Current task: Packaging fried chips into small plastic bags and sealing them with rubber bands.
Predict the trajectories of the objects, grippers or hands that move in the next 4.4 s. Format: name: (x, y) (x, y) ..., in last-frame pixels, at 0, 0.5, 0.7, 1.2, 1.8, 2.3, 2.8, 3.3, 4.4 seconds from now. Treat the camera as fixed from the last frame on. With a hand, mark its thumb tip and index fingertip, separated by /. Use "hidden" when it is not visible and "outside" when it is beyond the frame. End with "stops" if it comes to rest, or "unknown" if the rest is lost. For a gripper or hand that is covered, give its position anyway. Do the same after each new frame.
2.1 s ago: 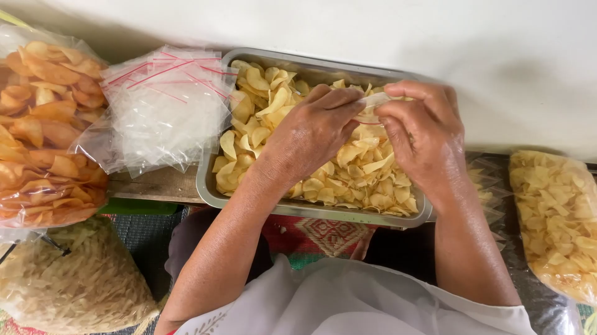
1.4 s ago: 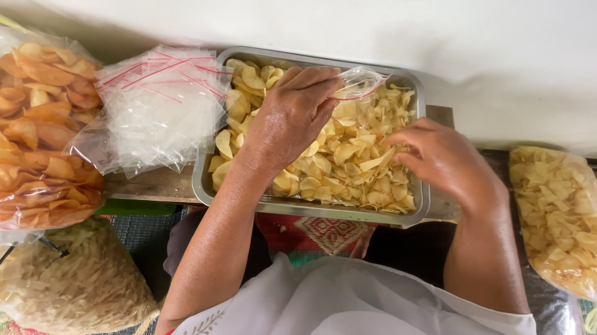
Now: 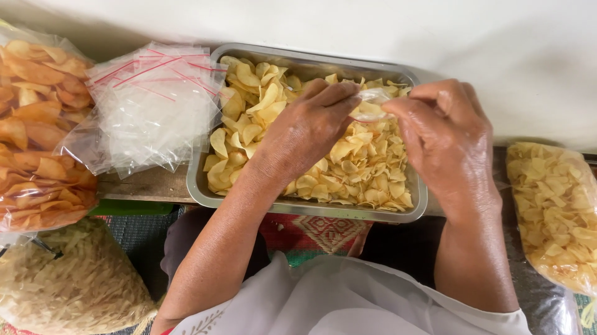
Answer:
small clear zip bag: (371, 112) (367, 111) (364, 94) (357, 80) (346, 83) (360, 96) (363, 101) (330, 75) (346, 91)
yellow fried chip: hidden hidden hidden hidden hidden (385, 96) (366, 93) hidden hidden
left hand: (344, 122)/(357, 96) (352, 122)/(363, 103) (339, 95)/(347, 75) (332, 84)/(336, 68) (327, 89)/(330, 62) (335, 104)/(348, 83) (345, 109)/(354, 85) (312, 72)/(313, 47) (326, 96)/(335, 60)
right hand: (398, 104)/(392, 102) (378, 108)/(379, 108) (414, 89)/(412, 88) (358, 157)/(351, 154) (359, 156)/(348, 150) (396, 89)/(392, 86) (385, 84)/(380, 82) (348, 102)/(340, 107) (392, 97)/(399, 94)

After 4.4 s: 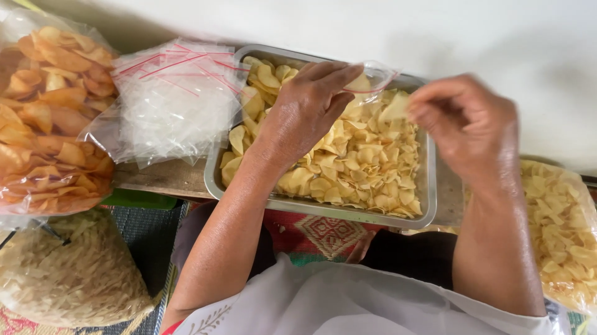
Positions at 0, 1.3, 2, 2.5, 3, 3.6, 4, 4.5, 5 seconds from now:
small clear zip bag: (368, 93) (371, 102) (351, 80) (359, 89) (378, 106) (377, 107) (375, 107) (366, 91) (360, 81)
yellow fried chip: (396, 108) (373, 91) hidden hidden hidden hidden hidden hidden hidden
yellow fried chip: hidden hidden hidden (390, 126) (392, 96) (378, 104) (372, 107) hidden hidden
left hand: (348, 97)/(360, 63) (355, 96)/(366, 71) (336, 85)/(344, 52) (342, 92)/(355, 61) (357, 114)/(372, 84) (359, 119)/(375, 87) (359, 119)/(376, 88) (351, 92)/(363, 63) (344, 91)/(354, 53)
right hand: (412, 101)/(419, 99) (395, 84)/(393, 91) (310, 179)/(295, 163) (382, 135)/(368, 112) (402, 104)/(401, 81) (394, 102)/(394, 101) (383, 98)/(390, 99) (429, 88)/(418, 93) (325, 152)/(326, 131)

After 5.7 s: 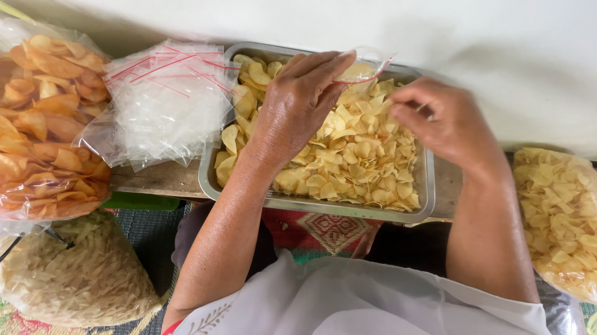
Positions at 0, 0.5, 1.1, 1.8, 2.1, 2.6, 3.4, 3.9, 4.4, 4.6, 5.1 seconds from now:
small clear zip bag: (359, 82) (378, 99) (372, 99) (351, 72) (350, 72) (353, 76) (354, 80) (376, 97) (374, 100) (373, 103) (346, 67)
yellow fried chip: (382, 108) (382, 92) (371, 101) hidden hidden hidden hidden hidden hidden hidden hidden
yellow fried chip: hidden hidden hidden hidden hidden hidden (364, 125) (386, 92) (376, 96) (370, 104) hidden
left hand: (342, 90)/(352, 52) (357, 110)/(373, 79) (359, 114)/(376, 78) (337, 83)/(343, 43) (335, 84)/(342, 43) (337, 89)/(346, 47) (337, 89)/(349, 52) (352, 106)/(368, 74) (358, 113)/(373, 76) (363, 115)/(377, 82) (333, 73)/(335, 40)
right hand: (394, 113)/(392, 107) (403, 82)/(407, 88) (382, 98)/(384, 93) (350, 134)/(350, 115) (361, 118)/(360, 105) (380, 127)/(373, 116) (376, 130)/(375, 124) (403, 97)/(403, 89) (392, 93)/(394, 94) (380, 98)/(388, 94) (365, 113)/(359, 111)

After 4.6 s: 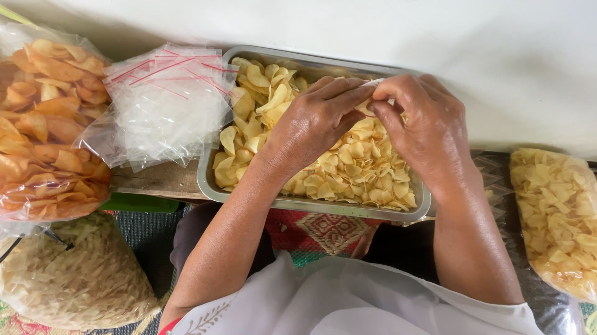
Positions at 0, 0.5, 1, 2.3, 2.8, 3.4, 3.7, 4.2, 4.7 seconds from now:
small clear zip bag: (368, 106) (342, 72) (338, 73) (360, 110) (364, 112) (361, 111) (357, 100) (351, 84) (348, 97)
round pale fried chip: hidden hidden hidden (373, 90) (371, 101) (361, 106) hidden hidden hidden
left hand: (359, 118)/(372, 86) (329, 78)/(331, 45) (326, 82)/(330, 45) (351, 114)/(363, 78) (354, 118)/(369, 81) (358, 120)/(372, 83) (348, 99)/(360, 63) (343, 86)/(351, 46) (342, 96)/(352, 59)
right hand: (376, 101)/(383, 98) (361, 116)/(356, 114) (325, 136)/(327, 133) (384, 92)/(395, 79) (386, 109)/(389, 91) (376, 108)/(370, 106) (422, 77)/(409, 77) (366, 138)/(368, 129) (375, 141)/(371, 132)

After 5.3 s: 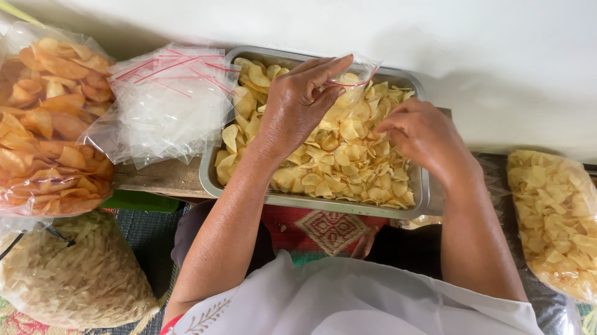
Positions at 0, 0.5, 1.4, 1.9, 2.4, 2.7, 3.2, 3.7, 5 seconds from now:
small clear zip bag: (347, 93) (350, 97) (352, 99) (354, 100) (365, 108) (368, 118) (364, 124) (361, 121) (349, 101)
small golden fried chip: hidden hidden hidden hidden (418, 85) (386, 98) hidden hidden hidden
left hand: (339, 93)/(351, 56) (344, 95)/(354, 59) (344, 97)/(356, 63) (345, 97)/(359, 63) (358, 110)/(370, 76) (360, 120)/(376, 88) (359, 121)/(375, 92) (348, 120)/(351, 104) (335, 96)/(342, 85)
right hand: (392, 131)/(380, 131) (376, 141)/(372, 127) (375, 143)/(365, 130) (373, 141)/(367, 132) (416, 80)/(433, 71) (391, 98)/(394, 95) (387, 107)/(389, 103) (385, 109)/(379, 104) (373, 159)/(357, 141)

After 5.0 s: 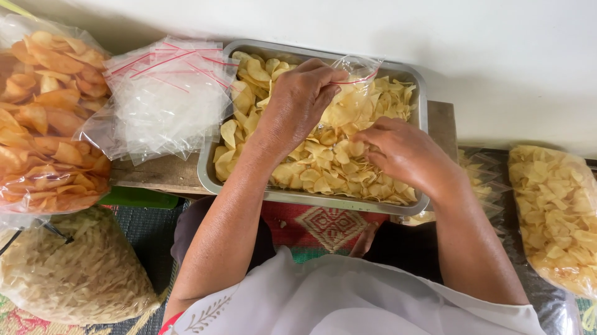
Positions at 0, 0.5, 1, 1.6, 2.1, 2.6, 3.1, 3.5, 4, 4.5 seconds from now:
small clear zip bag: (351, 95) (353, 96) (352, 95) (356, 97) (354, 102) (360, 104) (361, 107) (358, 106) (347, 94) (345, 95)
small golden fried chip: hidden hidden hidden hidden (372, 133) (382, 85) hidden hidden hidden hidden
left hand: (336, 89)/(344, 78) (338, 90)/(347, 79) (336, 91)/(345, 80) (337, 90)/(352, 86) (337, 94)/(347, 94) (352, 102)/(355, 98) (351, 100)/(350, 99) (352, 99)/(353, 100) (332, 85)/(335, 86) (328, 86)/(334, 84)
right hand: (374, 154)/(358, 136) (372, 153)/(355, 133) (367, 160)/(353, 131) (361, 159)/(356, 140) (381, 134)/(375, 124) (381, 87)/(379, 73) (388, 96)/(389, 85) (397, 94)/(379, 88) (361, 148)/(356, 123) (359, 144)/(355, 120)

